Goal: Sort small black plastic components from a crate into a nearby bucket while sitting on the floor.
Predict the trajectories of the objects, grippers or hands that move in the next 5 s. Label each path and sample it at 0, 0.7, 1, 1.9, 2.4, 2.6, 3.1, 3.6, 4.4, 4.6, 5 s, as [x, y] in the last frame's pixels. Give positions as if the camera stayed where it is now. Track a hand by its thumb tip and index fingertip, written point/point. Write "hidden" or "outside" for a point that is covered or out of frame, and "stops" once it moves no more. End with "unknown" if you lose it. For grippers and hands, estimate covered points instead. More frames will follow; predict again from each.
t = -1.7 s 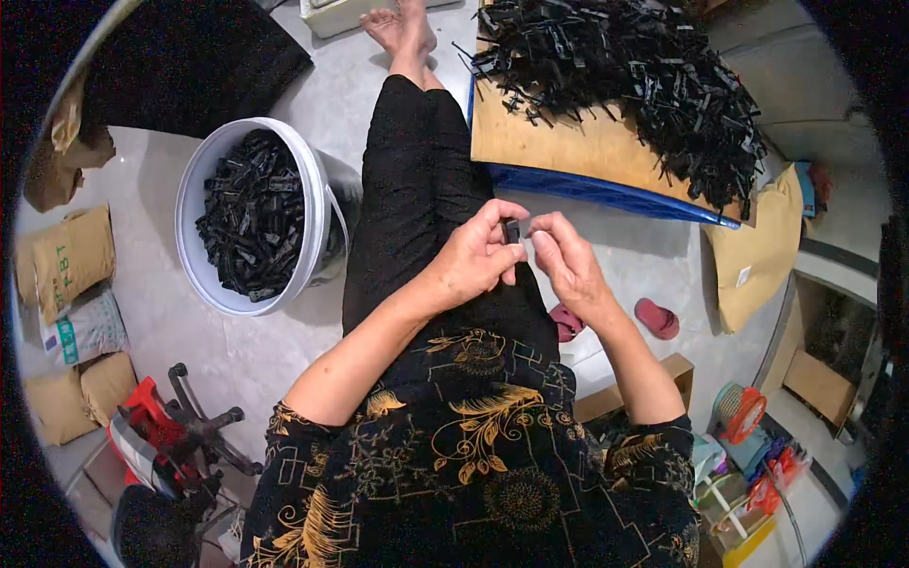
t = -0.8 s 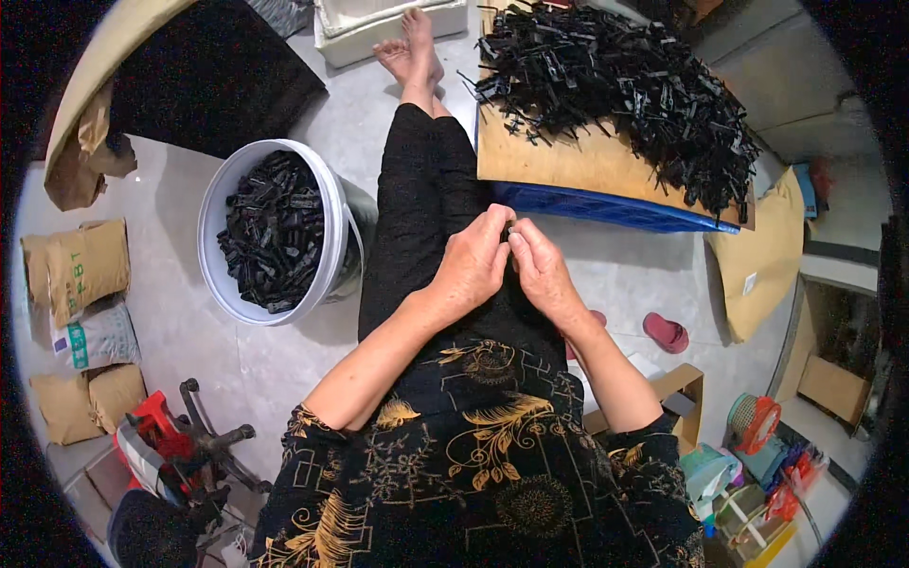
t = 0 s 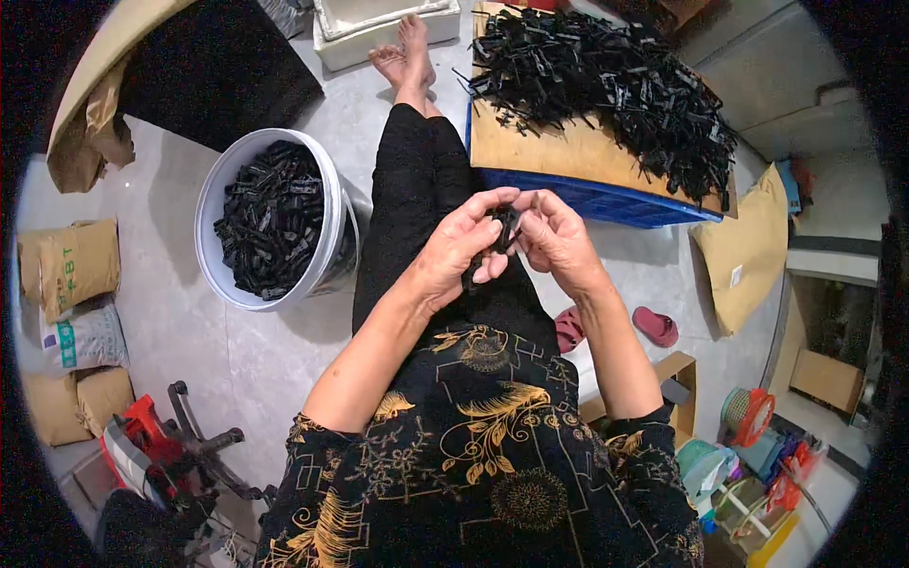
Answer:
small black plastic component: [504, 227] [525, 203] [527, 198] hidden hidden hidden hidden hidden hidden hidden hidden
small black plastic component: hidden hidden hidden hidden hidden hidden [624, 139] [514, 222] [500, 234] [503, 223] [515, 219]
left hand: [501, 219]/[514, 196] [525, 218]/[530, 193] [527, 212]/[530, 187] [331, 176]/[336, 144] [270, 225]/[269, 204] [270, 223]/[265, 201] [424, 213]/[425, 194] [498, 228]/[505, 207] [509, 250]/[506, 219] [515, 240]/[510, 215] [524, 235]/[518, 215]
right hand: [522, 213]/[512, 205] [543, 206]/[524, 201] [538, 204]/[523, 194] [556, 137]/[565, 118] [564, 122]/[570, 111] [575, 120]/[580, 110] [631, 145]/[636, 144] [541, 212]/[533, 202] [527, 229]/[522, 234] [524, 230]/[516, 238] [532, 228]/[523, 235]

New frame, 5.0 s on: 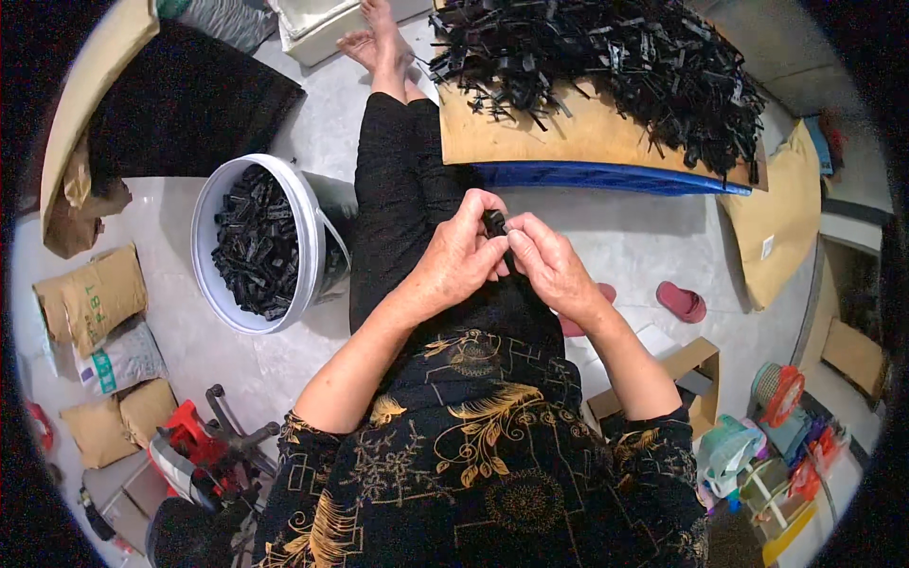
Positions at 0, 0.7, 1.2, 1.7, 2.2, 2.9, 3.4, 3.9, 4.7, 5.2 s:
small black plastic component: [494, 223] [498, 218] [439, 216] [472, 265] [492, 238] [507, 204] [504, 197] [259, 223] hidden hidden
small black plastic component: hidden hidden hidden hidden hidden hidden hidden [557, 102] [449, 232] [467, 239]
left hand: [506, 239]/[499, 215] [496, 231]/[496, 205] [450, 229]/[451, 201] [454, 269]/[483, 227] [497, 247]/[508, 216] [504, 219]/[509, 193] [494, 209]/[503, 184] [259, 230]/[253, 206] [434, 233]/[455, 200] [488, 258]/[472, 222]
right hand: [512, 234]/[504, 239] [507, 225]/[502, 228] [486, 232]/[479, 220] [482, 251]/[478, 232] [503, 224]/[498, 219] [515, 214]/[503, 195] [505, 203]/[493, 186] [563, 113]/[566, 121] [490, 258]/[491, 262] [498, 244]/[493, 236]

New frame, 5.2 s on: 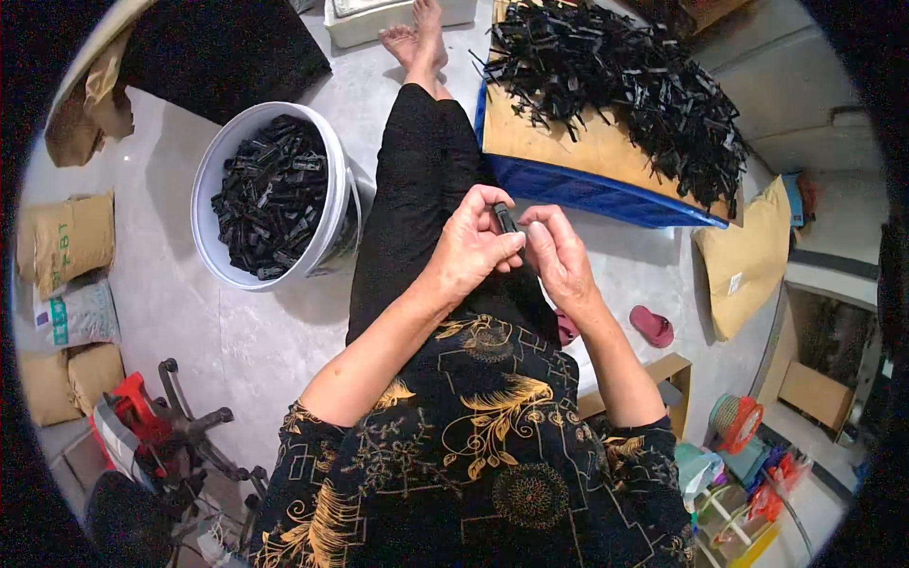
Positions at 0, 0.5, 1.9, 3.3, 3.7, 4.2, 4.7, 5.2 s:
small black plastic component: [504, 219] [514, 214] [494, 216] [531, 200] [462, 150] [258, 182] hidden hidden
small black plastic component: hidden hidden hidden hidden hidden [669, 164] [594, 146] [511, 210]
left hand: [524, 237]/[511, 205] [528, 233]/[520, 208] [488, 209]/[503, 185] [523, 208]/[537, 183] [452, 156]/[465, 135] [260, 186]/[255, 162] [417, 170]/[416, 151] [486, 226]/[504, 192]
right hand: [535, 226]/[526, 221] [534, 221]/[524, 226] [517, 206]/[512, 203] [534, 202]/[520, 188] [573, 188]/[573, 174] [666, 164]/[674, 162] [605, 139]/[609, 154] [526, 194]/[517, 197]

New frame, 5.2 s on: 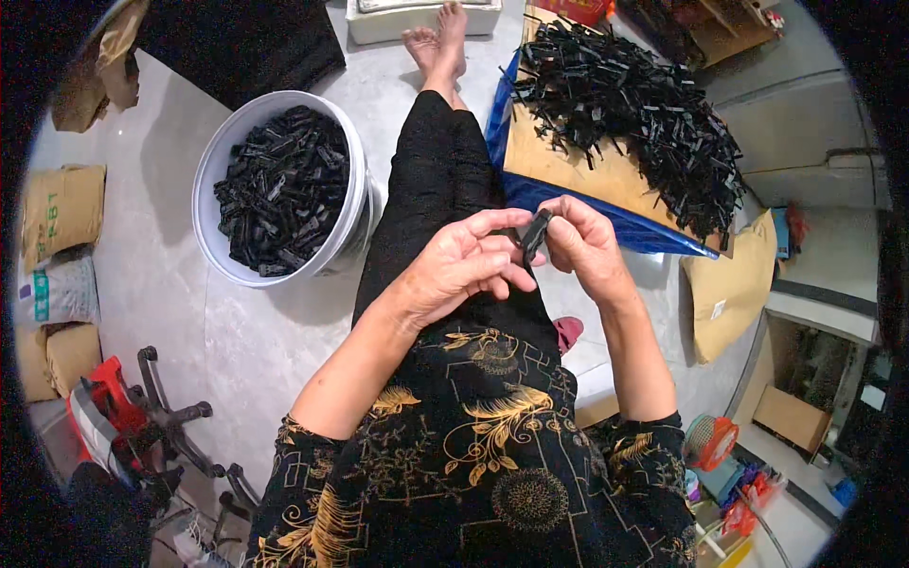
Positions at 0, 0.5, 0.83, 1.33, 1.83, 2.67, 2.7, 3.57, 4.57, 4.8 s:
small black plastic component: [534, 233] [534, 258] [533, 244] [537, 236] [514, 213] [519, 254] [519, 253] [535, 227] [505, 273] [506, 269]
small black plastic component: hidden hidden hidden hidden hidden hidden hidden hidden [570, 183] [523, 234]
left hand: [514, 248]/[528, 215] [536, 276]/[529, 240] [535, 262]/[534, 229] [527, 249]/[544, 217] [516, 228]/[515, 192] [526, 272]/[536, 231] [526, 270]/[536, 230] [533, 236]/[538, 213] [527, 234]/[529, 224] [538, 251]/[523, 210]
right hand: [551, 219]/[538, 220] [547, 254]/[535, 239] [552, 248]/[536, 231] [542, 240]/[529, 220] [534, 232]/[525, 219] [527, 255]/[525, 254] [526, 254]/[524, 253] [543, 234]/[537, 244] [578, 214]/[581, 214] [539, 264]/[540, 259]

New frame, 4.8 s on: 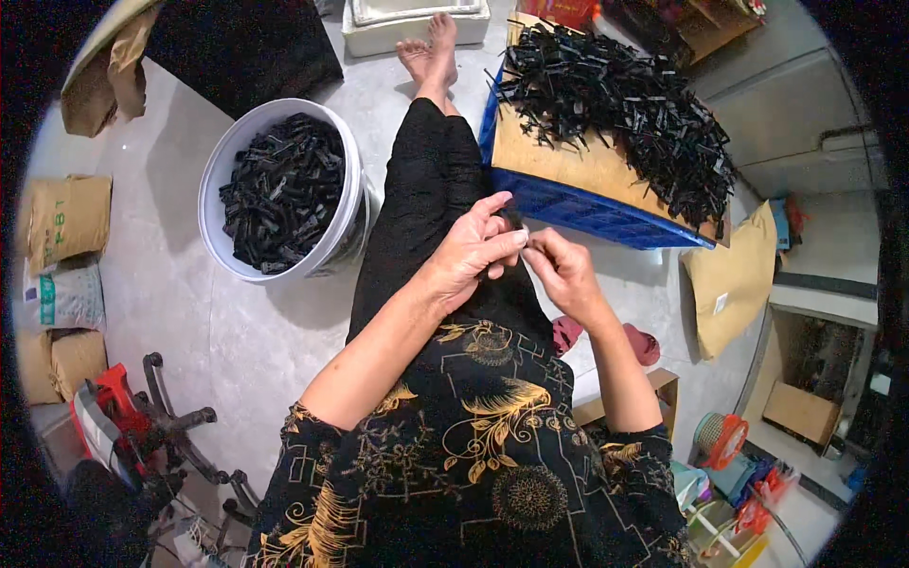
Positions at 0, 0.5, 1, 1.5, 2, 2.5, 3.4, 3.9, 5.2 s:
small black plastic component: [498, 259] [499, 253] [501, 248] [484, 241] [463, 232] [470, 275] hidden hidden hidden
small black plastic component: [513, 223] [506, 234] [517, 231] [516, 221] [483, 195] [506, 246] [515, 214] [517, 203] hidden
left hand: [525, 236]/[512, 201] [522, 245]/[508, 218] [525, 250]/[519, 224] [517, 231]/[518, 206] [485, 193]/[487, 172] [501, 235]/[522, 217] [509, 225]/[517, 200] [510, 213]/[516, 190] [422, 159]/[411, 139]
right hand: [529, 252]/[531, 247] [538, 258]/[534, 254] [534, 237]/[526, 241] [528, 225]/[522, 228] [527, 215]/[523, 213] [518, 228]/[510, 223] [524, 220]/[506, 210] [522, 210]/[506, 200] [579, 153]/[576, 160]

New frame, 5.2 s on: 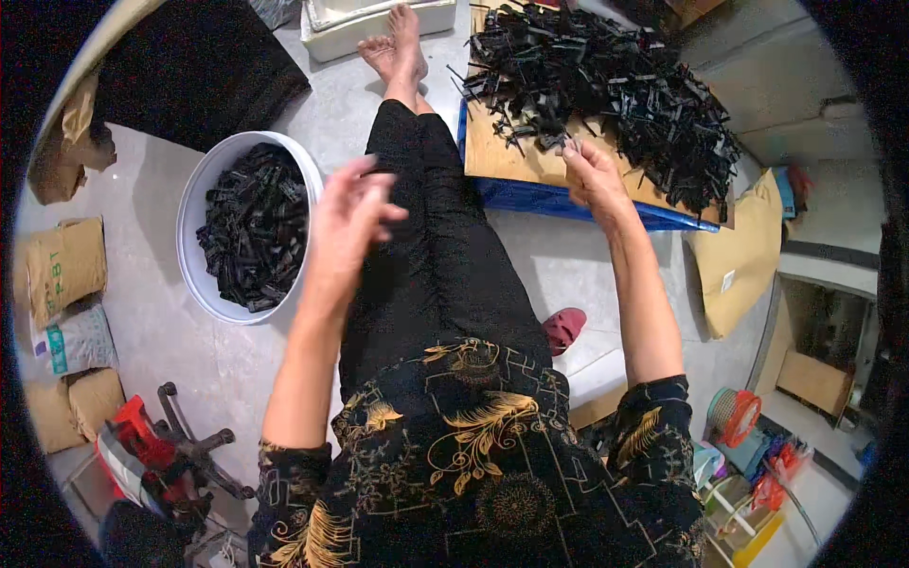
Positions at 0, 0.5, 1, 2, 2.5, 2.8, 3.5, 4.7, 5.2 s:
small black plastic component: [560, 143] [500, 196] [499, 219] [488, 210] [475, 230] [493, 254] [487, 229] hidden hidden
small black plastic component: hidden [552, 139] [552, 139] [552, 139] [552, 139] [552, 139] [552, 139] [565, 153] hidden
left hand: [382, 187]/[372, 161] [500, 213]/[493, 186] [506, 239]/[497, 204] [487, 223]/[487, 189] [467, 239]/[472, 205] [490, 264]/[496, 227] [495, 245]/[494, 220] [477, 229]/[479, 236] [506, 254]/[524, 200]
right hand: [563, 148]/[561, 155] [508, 241]/[506, 241] [521, 226]/[507, 210] [497, 214]/[488, 202] [506, 234]/[503, 228] [505, 247]/[502, 244] [505, 233]/[494, 244] [586, 165]/[592, 172] [528, 248]/[537, 260]

